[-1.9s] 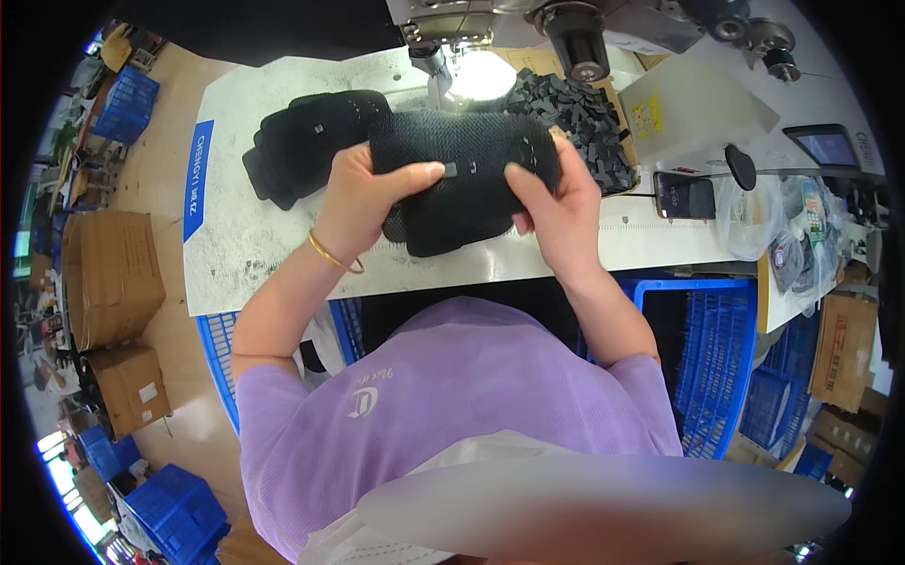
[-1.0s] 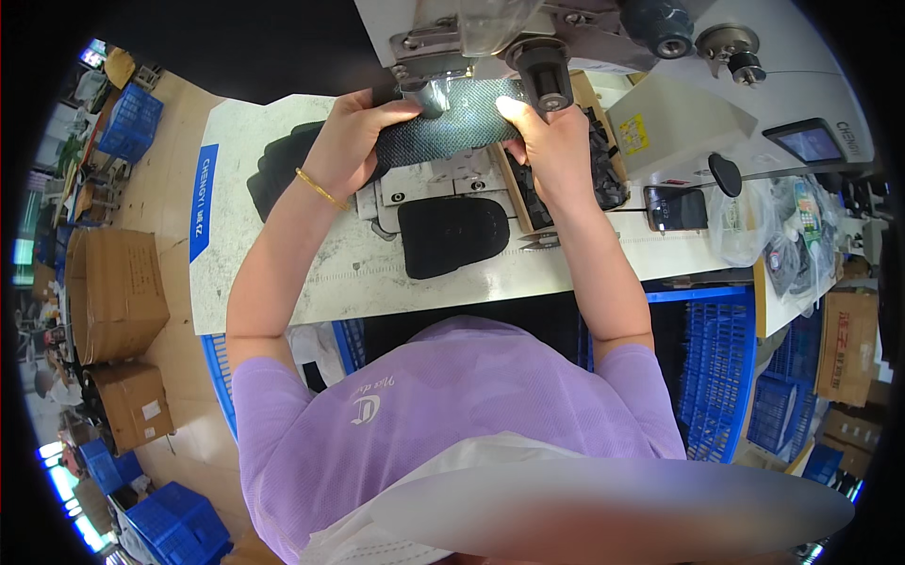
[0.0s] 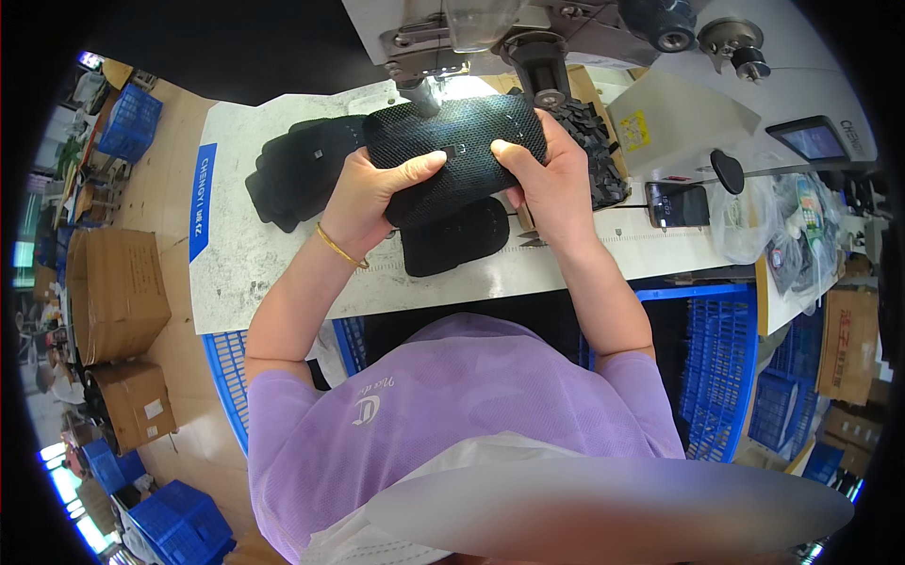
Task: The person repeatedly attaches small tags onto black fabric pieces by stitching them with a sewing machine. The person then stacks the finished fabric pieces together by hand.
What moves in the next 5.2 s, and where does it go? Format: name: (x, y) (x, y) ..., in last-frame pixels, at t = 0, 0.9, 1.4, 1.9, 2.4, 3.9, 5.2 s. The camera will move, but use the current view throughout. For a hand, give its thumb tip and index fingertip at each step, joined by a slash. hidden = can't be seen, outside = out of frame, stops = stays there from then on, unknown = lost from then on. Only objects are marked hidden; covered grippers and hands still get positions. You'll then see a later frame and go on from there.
black mesh fabric piece: (452, 155) (437, 123) (434, 120) (418, 122) (318, 162) stops
black mesh fabric piece: (454, 240) (454, 240) (454, 240) (454, 240) (446, 233) (447, 226) (448, 120)
small gray tag: hidden hidden hidden hidden (543, 147) (447, 223) (430, 106)
right hand: (497, 145)/(493, 125) (491, 108)/(489, 93) (492, 111)/(495, 85) (565, 121)/(566, 121) (547, 148)/(553, 143) (487, 201)/(485, 192) (504, 77)/(507, 76)

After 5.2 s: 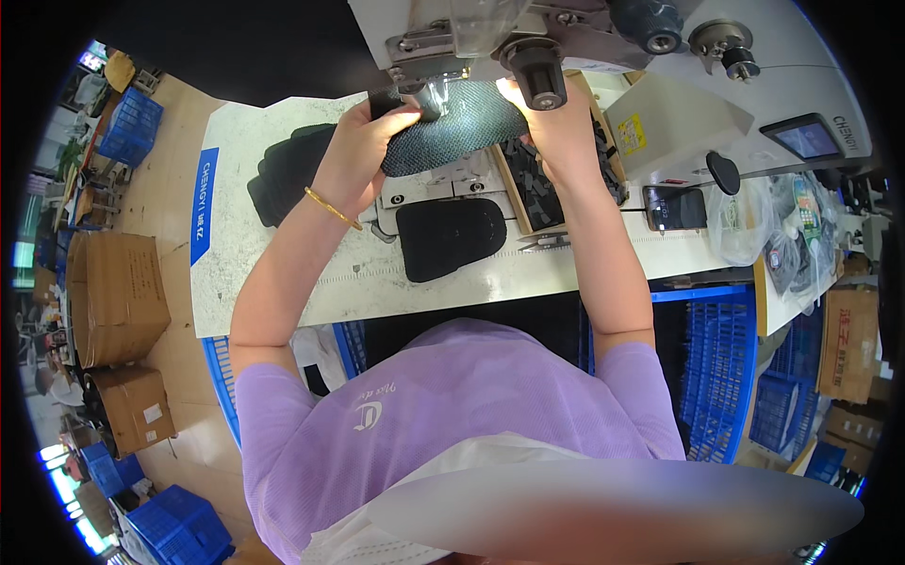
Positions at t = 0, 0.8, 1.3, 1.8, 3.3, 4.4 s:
black mesh fabric piece: (450, 124) (455, 158) (456, 161) (455, 158) (435, 124) (317, 168)
small gray tag: (431, 112) (436, 156) (444, 157) (456, 155) hidden (336, 156)
left hand: (411, 106)/(424, 105) (422, 168)/(430, 149) (431, 161)/(439, 145) (446, 163)/(444, 139) (379, 94)/(403, 91) (430, 231)/(410, 201)
right hand: (504, 82)/(507, 82) (508, 129)/(508, 111) (503, 137)/(503, 120) (499, 147)/(500, 130) (488, 107)/(495, 91) (544, 152)/(550, 149)

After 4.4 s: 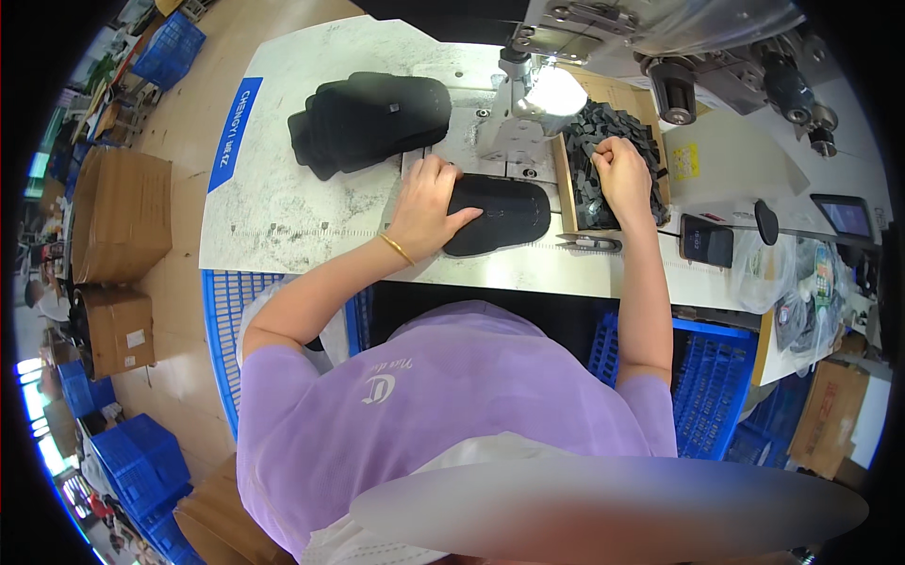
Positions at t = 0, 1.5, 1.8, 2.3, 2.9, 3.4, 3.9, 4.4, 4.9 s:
black mesh fabric piece: (491, 213) (503, 200) (532, 152) (536, 103) (532, 103) (535, 139) (533, 142) (529, 140) (514, 105)
small gray tag: (595, 153) (488, 197) (506, 153) (512, 88) (511, 113) (509, 134) (520, 136) (529, 137) (515, 94)
left hand: (473, 206)/(460, 172) (478, 194)/(481, 183) (493, 151)/(493, 140) (503, 84)/(506, 78) (457, 56)/(480, 64) (496, 140)/(504, 127) (512, 136)/(517, 123) (514, 140)/(517, 124) (506, 93)/(505, 79)
right hand: (598, 156)/(604, 155) (538, 197)/(537, 186) (573, 149)/(577, 130) (587, 87)/(587, 84) (592, 85)/(588, 81) (578, 132)/(581, 116) (574, 137)/(579, 121) (573, 143)/(575, 124) (571, 102)/(578, 84)

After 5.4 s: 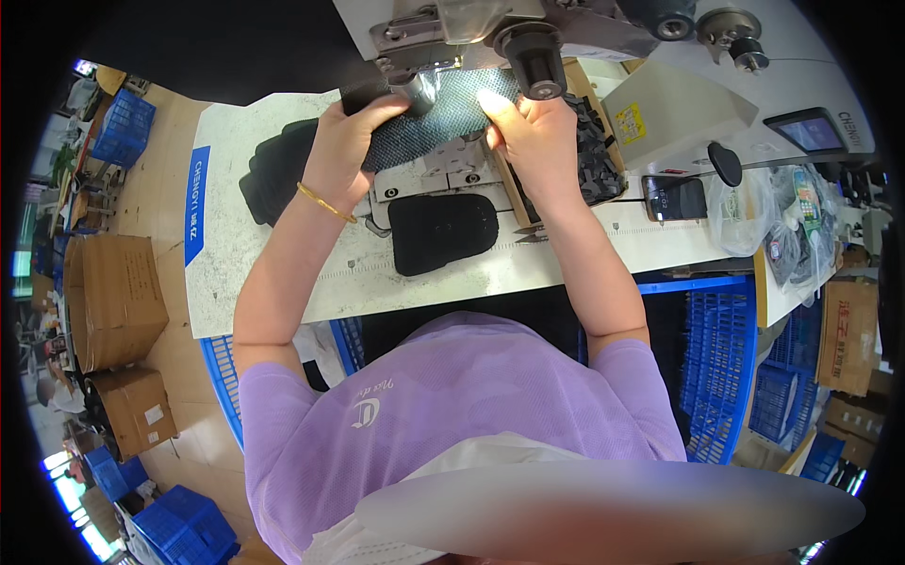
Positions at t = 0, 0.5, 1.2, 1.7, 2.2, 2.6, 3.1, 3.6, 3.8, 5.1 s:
black mesh fabric piece: (428, 116) (429, 116) (316, 165) stops
black mesh fabric piece: (441, 232) (441, 232) (436, 231) (435, 229) (433, 235) (434, 238) (435, 231) (433, 221) (440, 213) (443, 113)
small gray tag: hidden hidden (540, 141) (439, 237) (436, 233) (439, 232) (432, 232) (429, 218) (437, 209) (420, 102)
left hand: (399, 97)/(405, 91) (343, 83)/(366, 71) (424, 218)/(403, 193) (425, 225)/(398, 206) (417, 219)/(409, 195) (414, 219)/(404, 211) (426, 222)/(427, 223) (419, 223)/(420, 208) (426, 213)/(427, 199) (402, 103)/(411, 95)
right hand: (482, 103)/(488, 81) (580, 85)/(561, 81) (543, 138)/(550, 135) (451, 240)/(447, 235) (450, 236)/(445, 232) (452, 234)/(446, 229) (447, 230)/(442, 227) (478, 201)/(473, 197) (485, 195)/(480, 190) (492, 78)/(495, 83)

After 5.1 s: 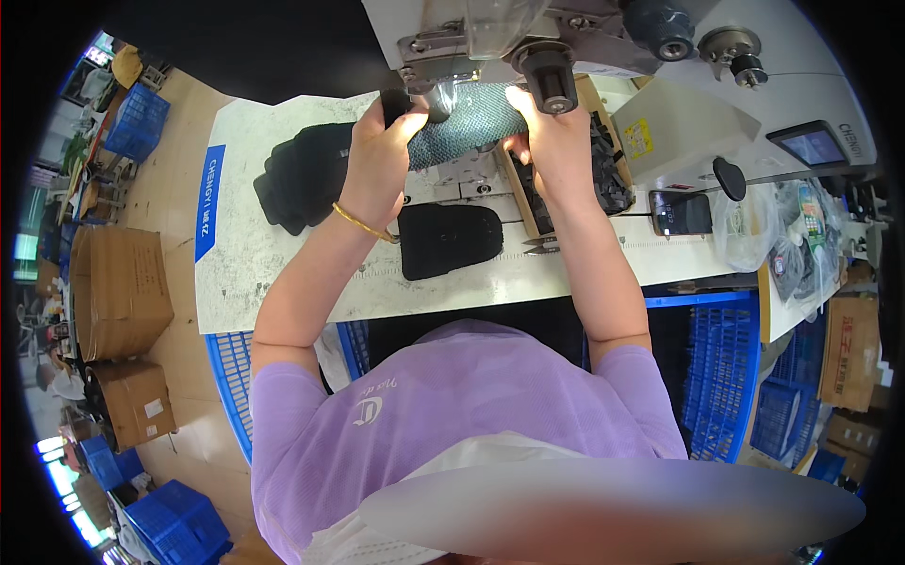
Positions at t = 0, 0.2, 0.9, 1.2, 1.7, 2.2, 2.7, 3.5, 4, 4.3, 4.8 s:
black mesh fabric piece: (460, 124) (458, 124) (467, 175) (462, 178) (446, 136) (452, 135) (448, 128) (448, 124) (347, 162) (322, 164) (322, 164)
small gray tag: (436, 113) (439, 125) (454, 172) (465, 177) (452, 125) (450, 136) (444, 117) hidden hidden hidden hidden
small gray tag: hidden hidden hidden hidden hidden hidden hidden hidden hidden (552, 148) (512, 195)
left hand: (419, 112)/(428, 105) (407, 112)/(423, 106) (441, 180)/(446, 161) (457, 182)/(454, 159) (438, 128)/(438, 116) (439, 141)/(442, 127) (437, 117)/(430, 108) (365, 93)/(388, 86) (322, 137)/(297, 129) (429, 231)/(402, 213) (436, 239)/(410, 225)
right hand: (505, 92)/(508, 97) (515, 96)/(508, 96) (509, 155)/(503, 135) (506, 160)/(500, 139) (506, 121)/(496, 106) (507, 131)/(505, 99) (507, 112)/(507, 87) (547, 99)/(535, 87) (544, 156)/(548, 154) (557, 149)/(563, 146) (524, 179)/(521, 177)

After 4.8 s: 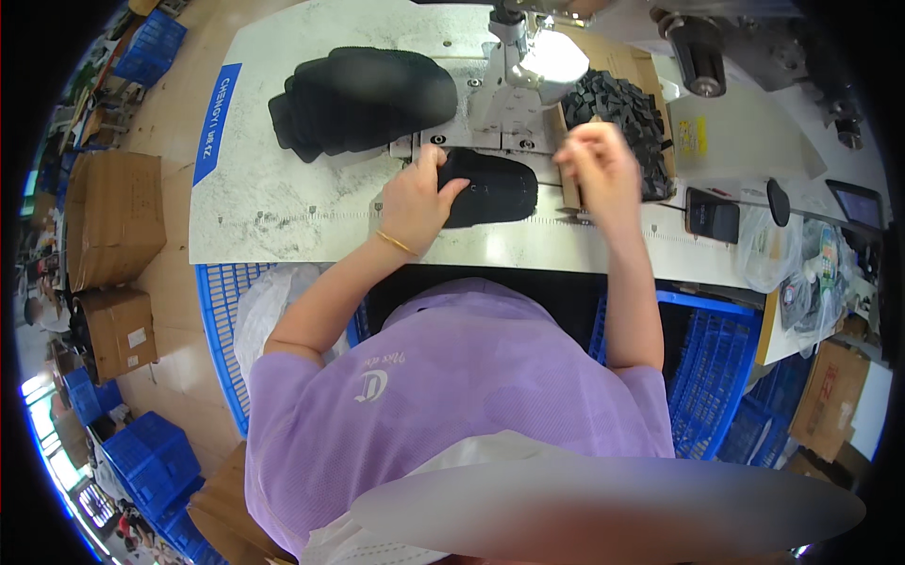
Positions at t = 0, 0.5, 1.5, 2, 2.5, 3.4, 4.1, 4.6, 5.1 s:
black mesh fabric piece: (479, 188) (475, 185) (533, 99) (540, 65) (535, 66) (539, 100) (527, 69) (528, 65) (521, 63)
small gray tag: (559, 157) (472, 189) (507, 93) (513, 51) (518, 66) (527, 95) (512, 56) (507, 52) hidden
left hand: (464, 187)/(438, 168) (463, 186)/(462, 175) (495, 91)/(491, 74) (501, 52)/(497, 45) (455, 31)/(475, 28) (515, 94)/(514, 81) (502, 50)/(499, 43) (495, 48)/(496, 41) (432, 11)/(463, 16)
right hand: (575, 143)/(572, 141) (478, 189)/(479, 184) (576, 83)/(577, 72) (583, 47)/(583, 44) (589, 46)/(588, 41) (587, 88)/(582, 67) (576, 53)/(577, 51) (569, 62)/(572, 50) (593, 58)/(585, 46)

